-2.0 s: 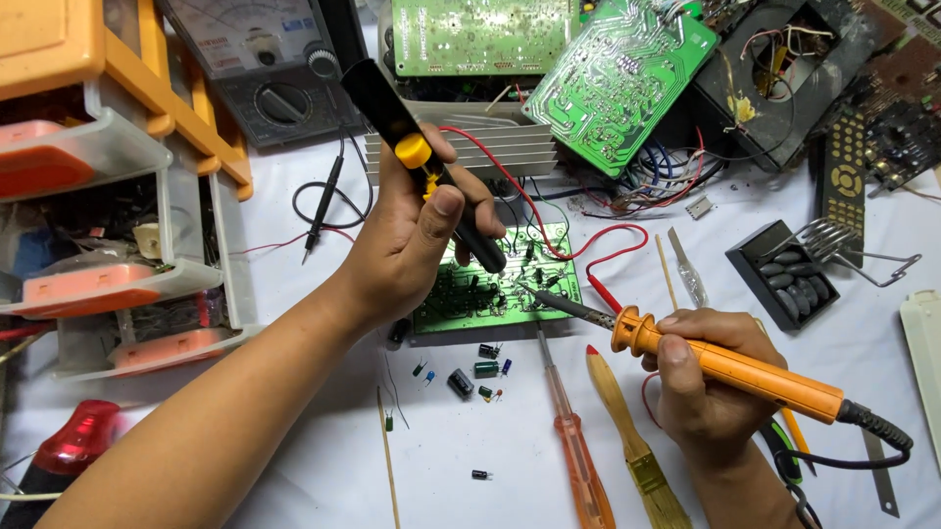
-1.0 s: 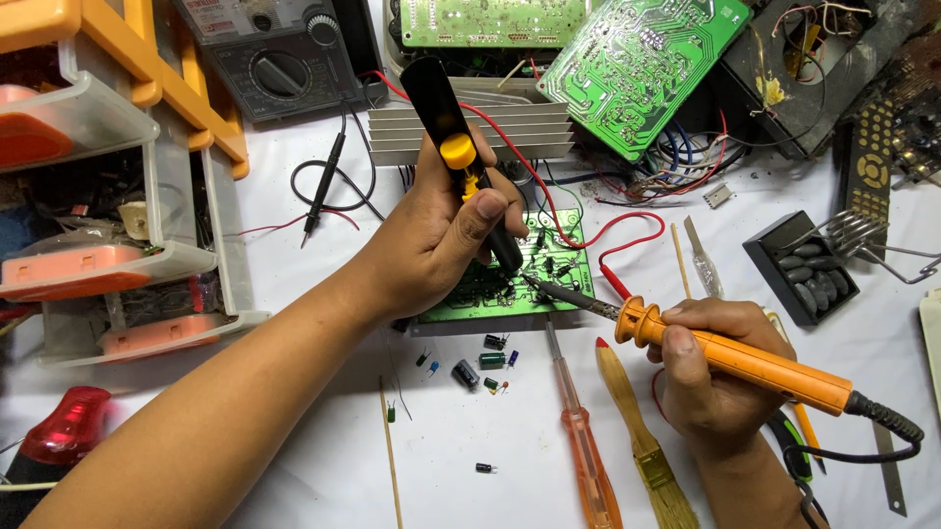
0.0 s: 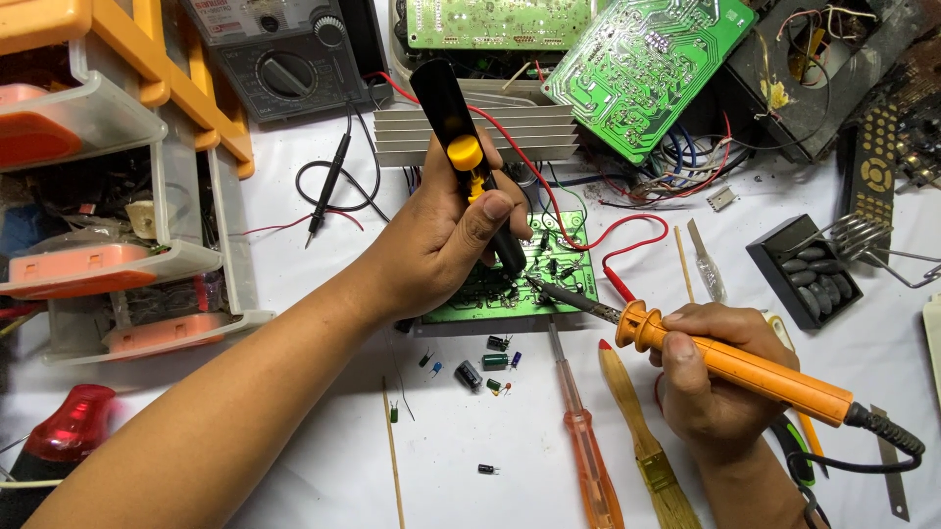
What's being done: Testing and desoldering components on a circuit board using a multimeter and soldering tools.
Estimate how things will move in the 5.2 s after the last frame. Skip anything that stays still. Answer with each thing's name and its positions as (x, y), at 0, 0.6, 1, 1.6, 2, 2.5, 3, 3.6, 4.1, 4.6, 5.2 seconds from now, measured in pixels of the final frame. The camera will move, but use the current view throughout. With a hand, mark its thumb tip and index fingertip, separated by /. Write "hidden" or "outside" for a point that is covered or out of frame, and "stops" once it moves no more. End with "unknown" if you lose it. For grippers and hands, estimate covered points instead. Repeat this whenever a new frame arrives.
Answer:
black and yellow desoldering pump: (472, 175) (471, 176) (473, 178) (420, 132) (385, 7) outside outside outside outside outside outside
orange soldering iron: (709, 354) (704, 355) (703, 354) (735, 354) (718, 351) stops
left hand: (502, 200)/(503, 171) (500, 197)/(500, 171) (500, 202)/(499, 172) (451, 150)/(449, 106) outside outside outside outside outside outside outside
right hand: (677, 331)/(675, 323) (672, 331)/(670, 323) (672, 331)/(671, 323) (709, 331)/(705, 323) (699, 333)/(690, 322) (697, 335)/(688, 325) (697, 339)/(689, 331) (695, 337)/(689, 329) (689, 336)/(682, 325) (695, 339)/(688, 328) (695, 342)/(687, 329)

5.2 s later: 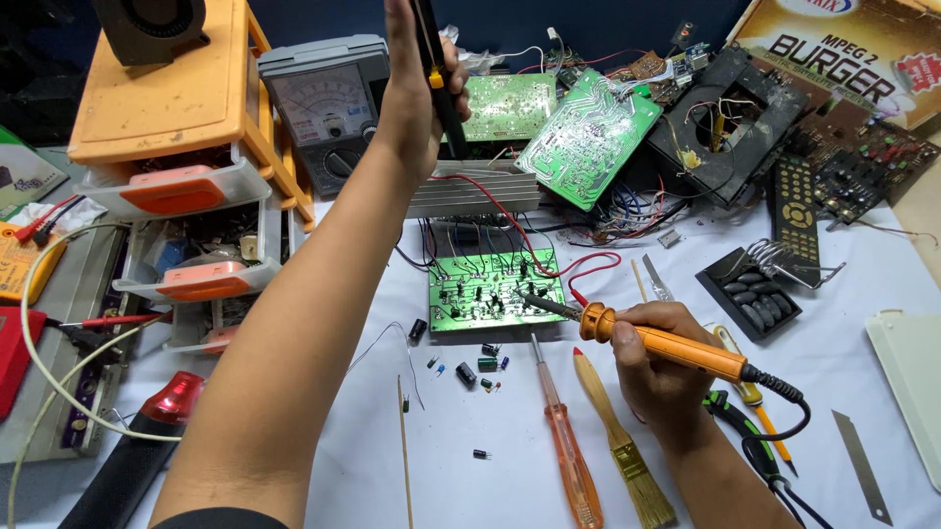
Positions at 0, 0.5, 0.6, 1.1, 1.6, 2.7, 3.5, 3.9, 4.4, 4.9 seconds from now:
black and yellow desoldering pump: (437, 71) (447, 72) (444, 69) (449, 71) (441, 71) (436, 181) (391, 173) (368, 170) (398, 236) (404, 241)
orange soldering iron: (645, 336) (648, 337) (647, 337) (648, 338) (653, 337) (668, 342) (674, 330) (664, 333) (642, 344) (624, 344)
left hand: (391, 19)/(454, 72) (443, 38)/(459, 63) (429, 29)/(454, 58) (450, 22)/(457, 52) (424, 27)/(447, 62) (443, 192)/(454, 162) (395, 167)/(404, 162) (375, 176)/(384, 158) (415, 252)/(418, 233) (421, 259)/(424, 243)
right hand: (627, 327)/(624, 320) (628, 327)/(626, 321) (629, 326)/(626, 320) (629, 328)/(628, 321) (632, 326)/(631, 319) (650, 326)/(649, 321) (658, 320)/(660, 315) (651, 322)/(653, 320) (626, 333)/(623, 327) (610, 334)/(609, 332)

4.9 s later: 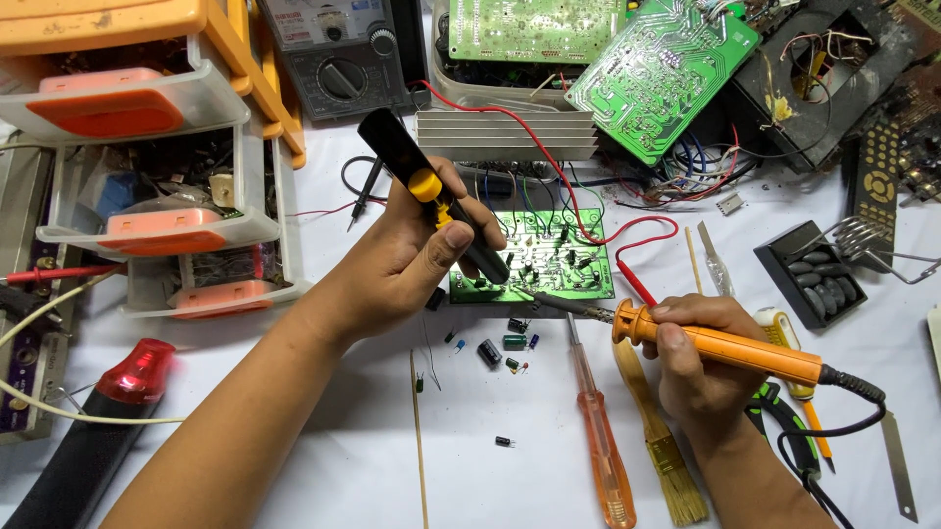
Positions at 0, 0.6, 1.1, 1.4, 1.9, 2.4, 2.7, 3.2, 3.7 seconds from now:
black and yellow desoldering pump: (438, 203) (440, 204) (444, 207) (444, 208) (449, 212) (453, 216) (456, 216) (401, 171) outside
orange soldering iron: (685, 336) (679, 336) (680, 336) (676, 338) (678, 336) (678, 334) (680, 334) (698, 338) (705, 337)
left hand: (463, 231)/(463, 206) (464, 233)/(463, 208) (467, 235)/(470, 209) (465, 234)/(469, 212) (472, 236)/(473, 213) (478, 240)/(479, 217) (479, 242)/(480, 219) (426, 196)/(424, 140) outside
right hand: (670, 324)/(665, 320) (663, 325)/(659, 315) (663, 323)/(659, 316) (662, 325)/(658, 318) (663, 322)/(656, 314) (662, 322)/(654, 314) (663, 321)/(658, 314) (680, 325)/(673, 321) (689, 325)/(683, 318)

